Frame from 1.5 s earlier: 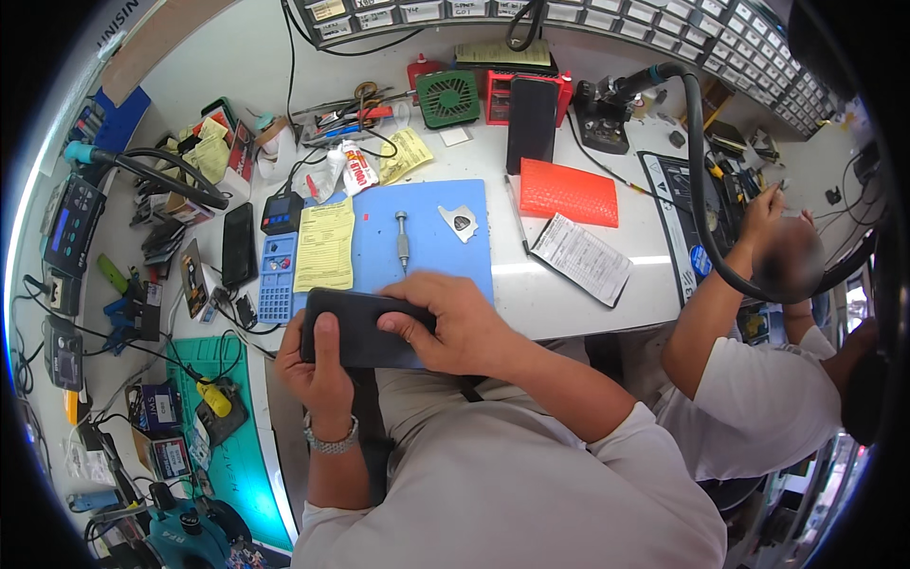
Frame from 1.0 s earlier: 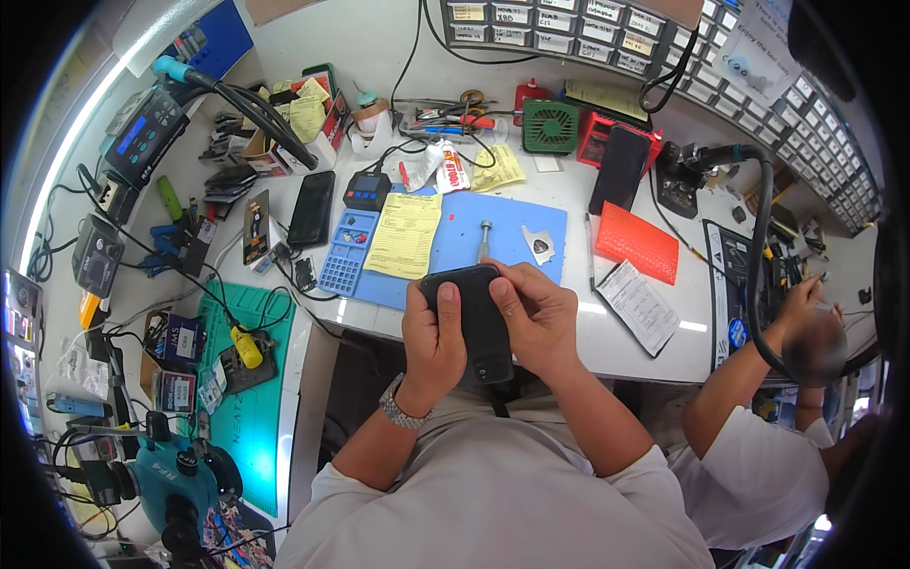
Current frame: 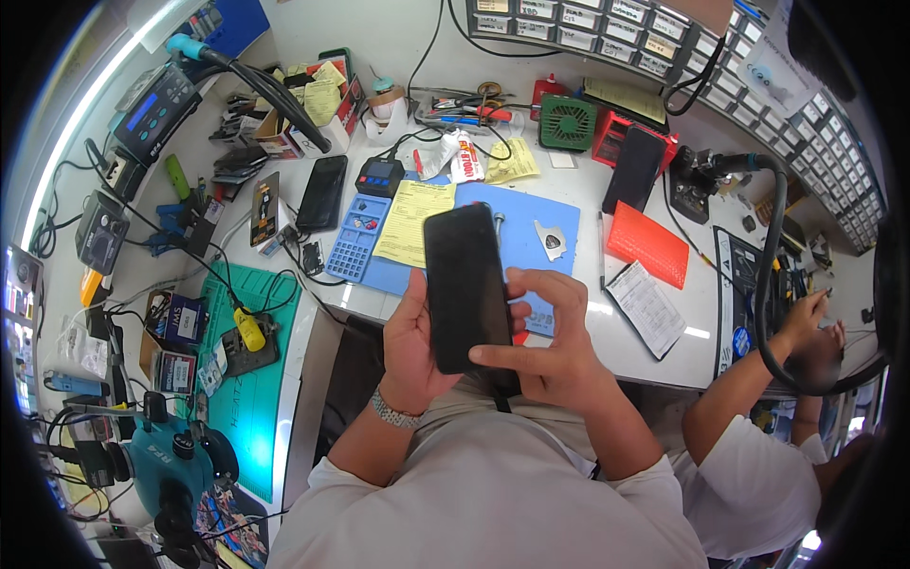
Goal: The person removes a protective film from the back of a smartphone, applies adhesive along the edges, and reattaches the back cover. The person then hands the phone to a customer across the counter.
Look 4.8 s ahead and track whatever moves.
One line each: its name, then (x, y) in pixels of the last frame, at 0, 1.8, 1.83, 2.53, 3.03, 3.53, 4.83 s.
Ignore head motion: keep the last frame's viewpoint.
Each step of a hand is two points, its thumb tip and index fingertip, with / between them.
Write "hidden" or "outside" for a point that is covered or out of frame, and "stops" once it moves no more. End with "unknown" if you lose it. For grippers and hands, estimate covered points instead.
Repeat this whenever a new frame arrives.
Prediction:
dark gray smartphone: (466, 287) (457, 293) (457, 294) (453, 285) (445, 285) (450, 289) (489, 308)
left hand: (406, 271)/(485, 256) (406, 278)/(475, 265) (406, 278)/(475, 265) (392, 259)/(460, 245) (384, 257)/(459, 247) (378, 261)/(451, 251) (459, 320)/(483, 288)
right hand: (525, 350)/(483, 351) (493, 344)/(486, 306) (495, 337)/(489, 296) (472, 338)/(483, 292) (469, 328)/(469, 301) (470, 326)/(481, 290) (498, 321)/(521, 271)

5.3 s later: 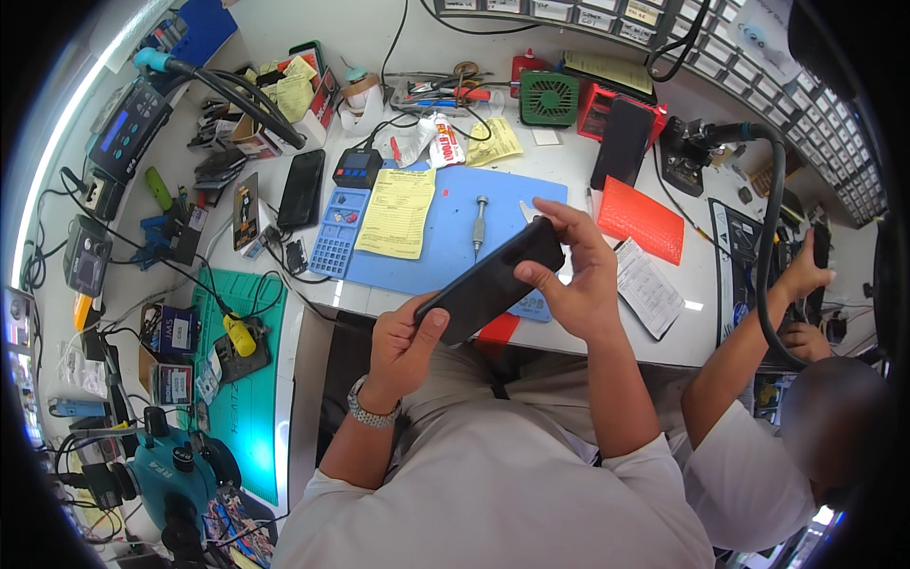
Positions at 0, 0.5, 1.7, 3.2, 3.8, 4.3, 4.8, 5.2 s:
dark gray smartphone: (488, 283) (461, 299) (491, 300) (439, 271) (466, 318) (434, 285) (397, 263) (389, 263)
left hand: (436, 314)/(447, 288) (456, 314)/(452, 288) (471, 308)/(490, 291) (379, 253)/(446, 223) (412, 286)/(489, 291) (394, 268)/(455, 257) (388, 242)/(394, 217) (347, 249)/(384, 229)
right hand: (519, 266)/(534, 212) (488, 304)/(493, 286) (525, 311)/(526, 294) (441, 384)/(452, 334) (486, 271)/(480, 248) (455, 300)/(489, 239) (429, 331)/(444, 267) (449, 306)/(463, 260)

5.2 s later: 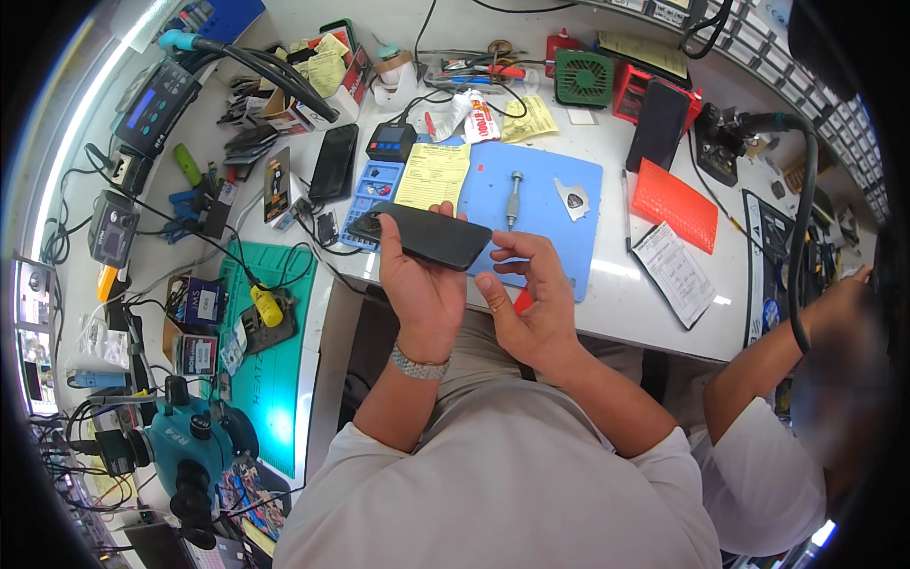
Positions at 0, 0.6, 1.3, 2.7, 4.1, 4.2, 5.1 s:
dark gray smartphone: (422, 235) (425, 236) (467, 226) (467, 257) (493, 291) (492, 292) (528, 276)
left hand: (379, 219)/(418, 201) (381, 229)/(423, 207) (405, 206)/(464, 173) (414, 220)/(470, 208) (459, 285)/(477, 230) (456, 286)/(476, 232) (518, 337)/(490, 231)
right hand: (481, 279)/(497, 234) (478, 280)/(482, 249) (510, 287)/(515, 218) (485, 297)/(502, 257) (502, 299)/(522, 240) (502, 300)/(522, 241) (511, 317)/(546, 229)

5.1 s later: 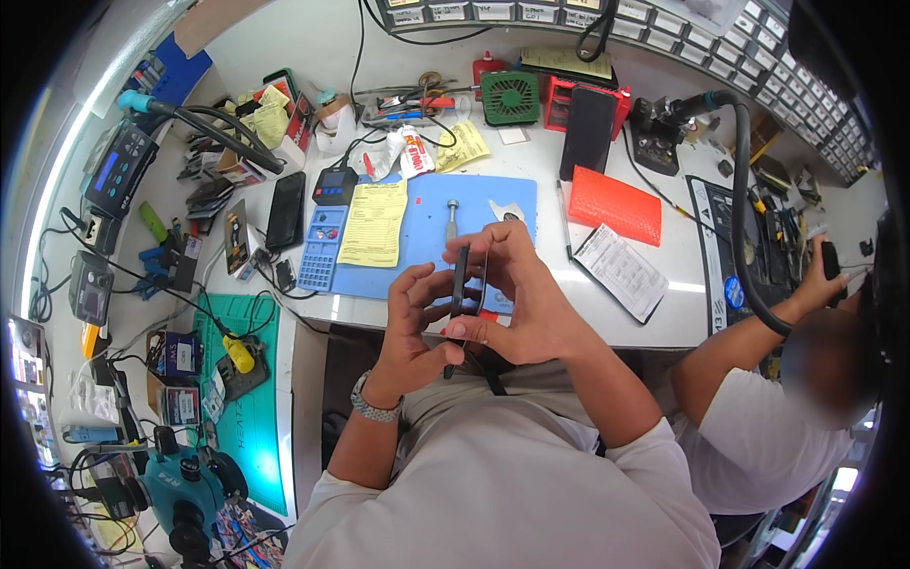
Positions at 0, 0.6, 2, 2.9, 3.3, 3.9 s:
dark gray smartphone: (465, 299) (398, 267) (433, 262) (444, 265) stops
white and red glue tube: (414, 154) (414, 154) (540, 205) (546, 215) stops
left hand: (463, 357)/(427, 261) (406, 272)/(411, 251) (436, 299)/(428, 231) (442, 302)/(441, 236) stops
right hand: (453, 338)/(474, 253) (428, 347)/(421, 324) (551, 195)/(551, 195) (557, 204)/(562, 205) (554, 210)/(563, 209) (554, 216)/(566, 211)

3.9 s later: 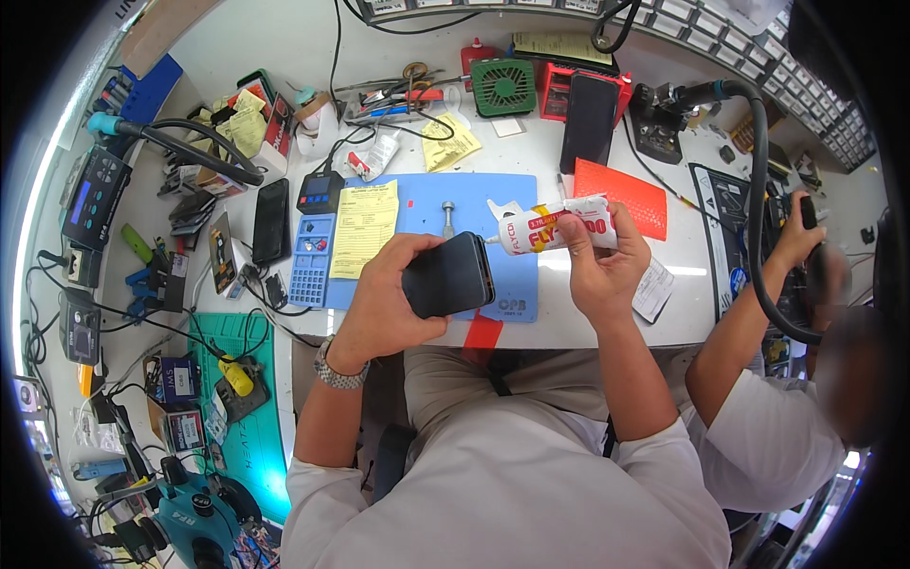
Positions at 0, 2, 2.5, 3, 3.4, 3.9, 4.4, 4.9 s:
dark gray smartphone: (446, 277) (444, 281) (446, 288) (427, 291) (428, 294) (428, 302) (435, 309) (436, 301)
white and red glue tube: (555, 226) (556, 245) (554, 240) (548, 255) (551, 259) (555, 260) (558, 256) (557, 264)
left hand: (444, 313)/(440, 245) (441, 318)/(438, 249) (436, 321)/(444, 256) (413, 317)/(450, 272) (413, 320)/(451, 276) (416, 326)/(444, 273) (426, 338)/(440, 271) (435, 339)/(430, 264)
right hand: (560, 221)/(572, 214) (562, 240)/(577, 232) (558, 234)/(575, 227) (547, 253)/(565, 241) (549, 257)/(566, 246) (556, 259)/(576, 245) (560, 257)/(583, 241) (562, 266)/(584, 250)

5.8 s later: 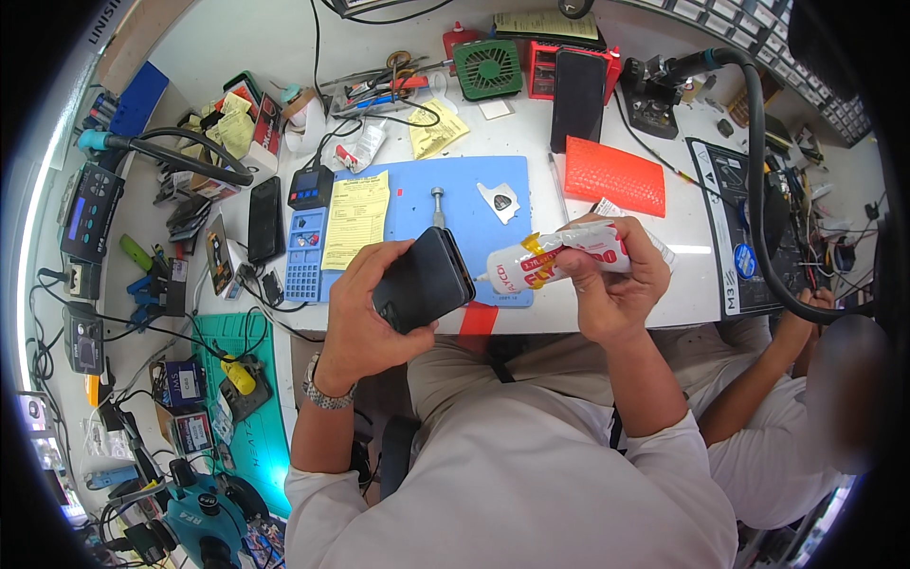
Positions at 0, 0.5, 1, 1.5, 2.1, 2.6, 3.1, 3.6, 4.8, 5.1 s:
dark gray smartphone: (422, 282) (423, 278) (416, 299) (437, 300) (440, 301) (435, 288) (410, 263) (408, 260) (427, 298) (428, 299)
white and red glue tube: (553, 256) (553, 261) (561, 237) (539, 230) (537, 237) (532, 255) (529, 299) (527, 304) (537, 231) (533, 232)
left hand: (424, 321)/(410, 246) (426, 318)/(408, 244) (432, 310)/(418, 255) (471, 316)/(431, 259) (464, 312)/(435, 261) (445, 280)/(434, 250) (408, 237)/(415, 234) (401, 231)/(410, 227) (471, 316)/(417, 255) (473, 321)/(418, 258)
right hand: (553, 256)/(577, 233) (552, 261)/(576, 237) (570, 242)/(582, 210) (541, 231)/(558, 209) (538, 236)/(555, 215) (539, 252)/(551, 235) (532, 297)/(544, 277) (533, 303)/(544, 285) (547, 227)/(556, 210) (540, 229)/(552, 209)

